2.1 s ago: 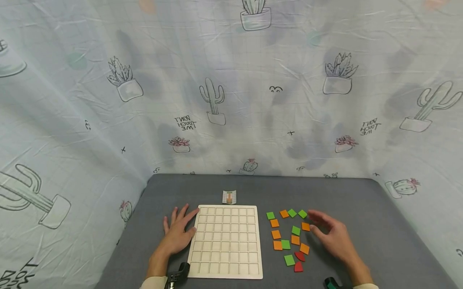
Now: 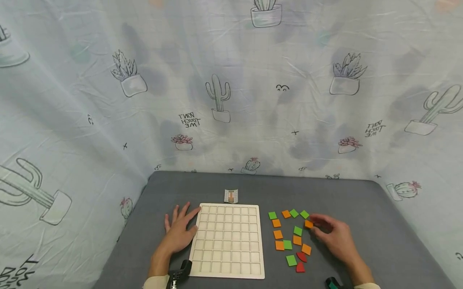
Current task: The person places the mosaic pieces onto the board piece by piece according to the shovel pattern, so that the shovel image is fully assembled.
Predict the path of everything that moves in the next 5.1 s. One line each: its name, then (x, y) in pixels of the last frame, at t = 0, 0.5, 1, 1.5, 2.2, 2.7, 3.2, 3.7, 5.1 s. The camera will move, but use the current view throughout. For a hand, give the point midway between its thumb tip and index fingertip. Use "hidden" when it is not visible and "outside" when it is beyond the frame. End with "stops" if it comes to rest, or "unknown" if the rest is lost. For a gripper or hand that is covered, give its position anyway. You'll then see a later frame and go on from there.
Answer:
orange square tile: (309, 224) (299, 213) (280, 202) (266, 198) (249, 199) (238, 205) (231, 212) (228, 217) (228, 218)
right hand: (310, 224) (300, 214) (281, 203) (266, 199) (248, 199) (237, 205) (230, 212) (227, 217) (240, 221)

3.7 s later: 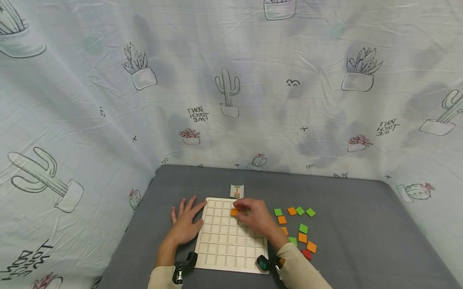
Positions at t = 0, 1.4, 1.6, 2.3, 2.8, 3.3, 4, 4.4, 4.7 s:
orange square tile: (312, 247) (312, 247) (312, 247) (312, 247) (312, 247) (312, 248) (312, 248) (313, 242) (304, 231)
right hand: (233, 212) (246, 216) (256, 219) (297, 232) (314, 245) (312, 250) (313, 250) (314, 243) (306, 232)

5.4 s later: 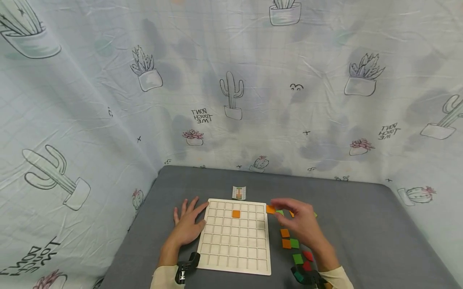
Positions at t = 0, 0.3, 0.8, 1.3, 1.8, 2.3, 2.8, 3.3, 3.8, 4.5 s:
orange square tile: (271, 210) (259, 209) (245, 213) (239, 218) (236, 221) stops
right hand: (272, 210) (259, 209) (245, 213) (238, 218) (236, 222) (233, 222) (233, 222) (237, 222) (252, 227) (291, 230)

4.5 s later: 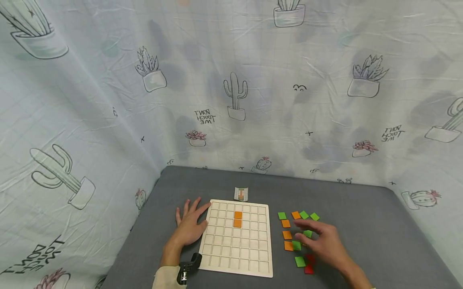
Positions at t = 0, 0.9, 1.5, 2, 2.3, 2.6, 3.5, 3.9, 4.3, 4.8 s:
green square tile: (315, 217) (315, 217) (314, 216) (315, 216) (312, 212) (298, 206) (262, 195) (248, 196) (239, 198) (233, 204)
right hand: (294, 231) (317, 215) (315, 217) (316, 216) (312, 213) (298, 207) (262, 196) (248, 197) (238, 200) (231, 205)

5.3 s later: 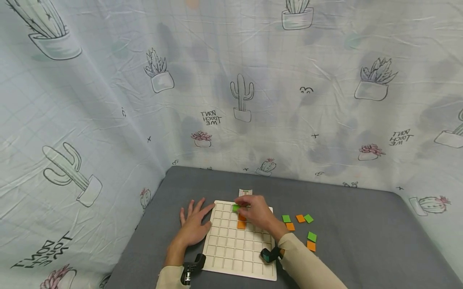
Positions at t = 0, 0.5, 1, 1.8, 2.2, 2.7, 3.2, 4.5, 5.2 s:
green square tile: (312, 237) (312, 237) (312, 237) (312, 237) (312, 237) (312, 237) (312, 237) (314, 233) (294, 215)
right hand: (233, 208) (232, 208) (232, 208) (270, 214) (292, 222) (313, 232) (315, 238) (314, 235) (294, 217)

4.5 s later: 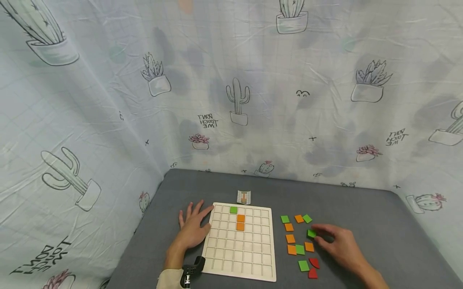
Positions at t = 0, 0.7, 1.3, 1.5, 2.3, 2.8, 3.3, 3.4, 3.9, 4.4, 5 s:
green square tile: (312, 233) (291, 216) (272, 204) (267, 201) (248, 201) (244, 209) (242, 212) stops
right hand: (312, 235) (292, 218) (272, 205) (266, 203) (248, 202) (243, 210) (241, 211) (241, 212) (240, 212) (239, 213) (253, 210)

